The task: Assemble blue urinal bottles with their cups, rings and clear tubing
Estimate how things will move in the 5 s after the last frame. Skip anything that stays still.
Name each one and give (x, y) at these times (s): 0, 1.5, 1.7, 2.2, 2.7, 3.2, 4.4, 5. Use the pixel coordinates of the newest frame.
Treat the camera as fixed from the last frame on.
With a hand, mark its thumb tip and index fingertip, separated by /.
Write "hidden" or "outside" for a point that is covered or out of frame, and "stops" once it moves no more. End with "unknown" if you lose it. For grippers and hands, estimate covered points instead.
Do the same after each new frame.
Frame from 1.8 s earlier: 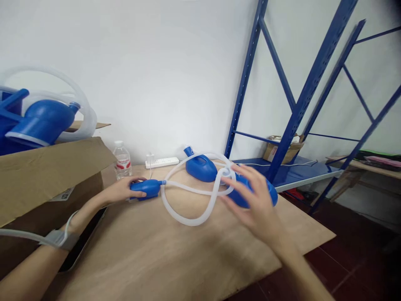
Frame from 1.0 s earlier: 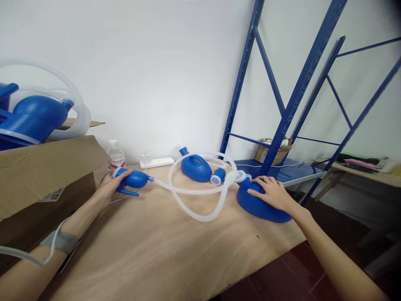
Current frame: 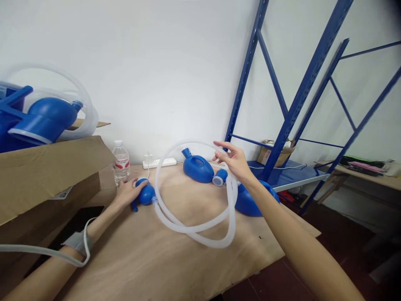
blue urinal cup with handle: (145, 193) (158, 182) (168, 182) (173, 162) (158, 167) (148, 162) (147, 172) (188, 174)
clear corrugated tubing: (195, 205) (193, 211) (196, 212) (188, 216) (188, 216) (184, 211) (192, 207) (199, 239)
blue urinal bottle: (256, 199) (256, 199) (256, 199) (256, 199) (256, 199) (256, 199) (264, 194) (270, 196)
left hand: (151, 181)/(141, 178) (154, 195)/(154, 177) (159, 187)/(163, 179) (164, 175)/(164, 169) (161, 183)/(143, 162) (151, 176)/(144, 176) (153, 176)/(147, 183) (188, 193)/(182, 189)
right hand: (214, 152)/(212, 143) (233, 173)/(228, 170) (229, 178)/(226, 175) (224, 174)/(219, 179) (223, 176)/(220, 184) (227, 174)/(223, 180) (252, 178)/(247, 180) (238, 185)/(227, 181)

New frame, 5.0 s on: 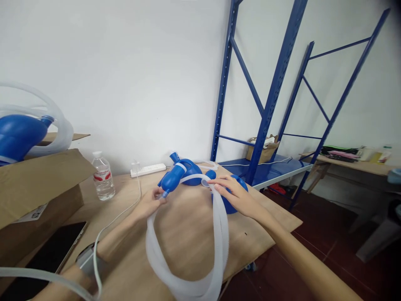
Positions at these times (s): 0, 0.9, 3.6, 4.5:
blue urinal cup with handle: (172, 179) hidden (233, 175) (233, 175)
clear corrugated tubing: (188, 242) (211, 216) (204, 165) (204, 165)
blue urinal bottle: (231, 194) hidden (215, 164) (215, 164)
blue urinal bottle: (189, 171) (189, 171) (119, 230) (115, 227)
blue urinal cup with handle: (211, 176) (211, 176) (211, 176) (183, 187)
clear corrugated tubing: (207, 166) (207, 166) (207, 166) (168, 176)
white plastic ring: (206, 182) (206, 182) (206, 182) (181, 196)
left hand: (172, 198)/(166, 195) (195, 185)/(190, 160) (120, 212)/(121, 197) (116, 207)/(119, 194)

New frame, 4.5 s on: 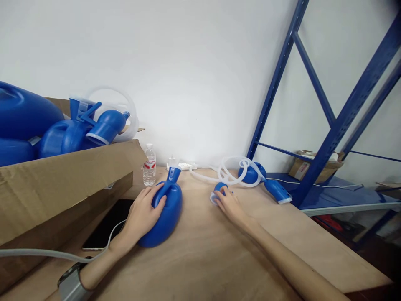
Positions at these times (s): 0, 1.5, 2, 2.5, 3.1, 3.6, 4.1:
blue urinal bottle: (162, 212) (162, 196) stops
blue urinal cup with handle: (220, 191) (211, 196) (202, 215) (206, 213) (199, 221) (188, 215) (187, 217)
clear corrugated tubing: (207, 176) (228, 183) (224, 186) (224, 185) (224, 187) (222, 183) (220, 185)
white plastic ring: (214, 199) (200, 192) (189, 215) (187, 218) hidden hidden hidden
clear round lid: hidden (183, 246) (193, 197) stops
left hand: (165, 195)/(166, 183) (189, 244)/(185, 246) (195, 223)/(190, 225) (191, 224)/(185, 230) (186, 227)/(193, 208) (183, 208)/(181, 205) (184, 212)/(181, 206)
right hand: (217, 198)/(213, 195) (209, 199)/(209, 189) (198, 225)/(198, 205) (204, 221)/(202, 204) (198, 233)/(195, 207) (203, 221)/(197, 204) (205, 215)/(197, 203)

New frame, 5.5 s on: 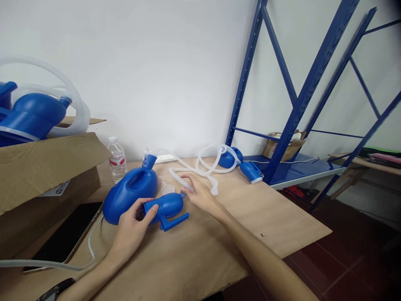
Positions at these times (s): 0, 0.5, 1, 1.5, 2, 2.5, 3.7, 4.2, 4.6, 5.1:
left hand: (158, 203)/(154, 202) (157, 208)/(152, 202) (150, 202)/(147, 200) (148, 201)/(145, 198) (154, 209)/(150, 200) (158, 214)/(154, 203) (153, 205)/(148, 200) (153, 206)/(149, 201) (152, 205)/(149, 201) (157, 212)/(152, 202)
right hand: (183, 188)/(180, 177) (180, 191)/(179, 174) (194, 183)/(186, 183) (185, 192)/(178, 184) (186, 189)/(180, 191) (177, 190)/(175, 191) (181, 199)/(175, 184) (180, 202)/(181, 193) (182, 200)/(181, 193) (183, 195)/(176, 194)

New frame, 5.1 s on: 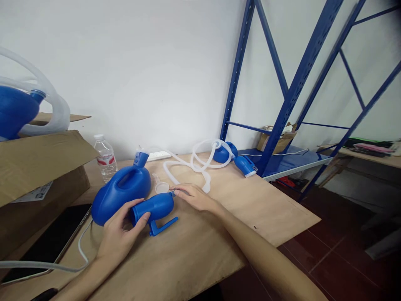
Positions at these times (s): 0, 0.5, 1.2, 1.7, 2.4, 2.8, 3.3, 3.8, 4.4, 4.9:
blue urinal cup with handle: (154, 207) (156, 207) (157, 209) (158, 210) (157, 208) (159, 208) (156, 207) (157, 209) (166, 214) (163, 209)
left hand: (148, 212)/(144, 202) (151, 214)/(145, 203) (151, 213)/(146, 203) (151, 212)/(147, 203) (149, 210)/(144, 202) (152, 213)/(147, 203) (149, 209)/(143, 201) (150, 210)/(145, 202) (156, 227)/(162, 211) (154, 201)/(150, 210)
right hand: (176, 192)/(169, 192) (174, 185)/(174, 190) (175, 189)/(177, 193) (175, 191)/(178, 194) (176, 191)/(175, 193) (177, 189)/(178, 192) (178, 189)/(177, 189) (177, 202)/(171, 197) (181, 203)/(180, 200) (179, 189)/(180, 190)

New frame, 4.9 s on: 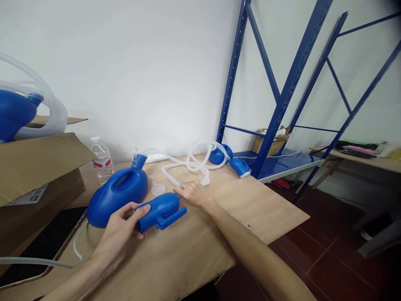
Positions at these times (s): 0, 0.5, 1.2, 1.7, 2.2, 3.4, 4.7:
blue urinal bottle: (118, 195) (118, 195) (118, 195) (118, 195) (127, 188) (133, 189) (136, 190)
blue urinal cup with handle: (159, 210) (161, 218) (153, 214) (165, 208) (163, 211) stops
clear corrugated tubing: (183, 166) (183, 167) (186, 166) (182, 168) (180, 172) (191, 167) (189, 173)
left hand: (151, 202)/(146, 211) (152, 232)/(159, 215) (142, 199)/(138, 212) (158, 218)/(156, 207) (129, 199)/(112, 180) (132, 204)/(118, 179) (134, 203)/(121, 178)
right hand: (175, 191)/(176, 192) (179, 199)/(177, 199) (183, 191)/(182, 189) (178, 175)/(166, 166) (138, 162)/(135, 162) (150, 133)/(154, 146) (171, 143)/(172, 144)

